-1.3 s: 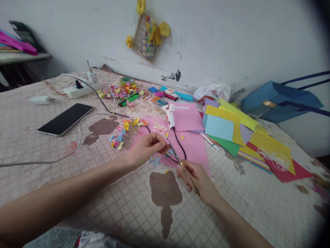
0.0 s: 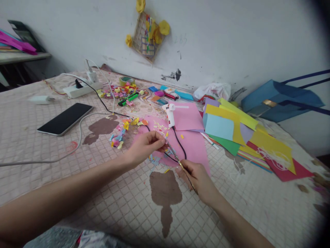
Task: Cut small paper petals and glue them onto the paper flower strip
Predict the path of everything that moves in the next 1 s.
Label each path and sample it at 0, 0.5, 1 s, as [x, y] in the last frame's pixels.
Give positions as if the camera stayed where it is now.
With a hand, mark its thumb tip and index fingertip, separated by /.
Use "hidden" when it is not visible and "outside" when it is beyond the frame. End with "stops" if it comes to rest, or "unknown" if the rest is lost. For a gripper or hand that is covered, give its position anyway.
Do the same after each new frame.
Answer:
right hand: [174, 167]/[184, 178] [174, 165]/[178, 178] [173, 166]/[176, 177]

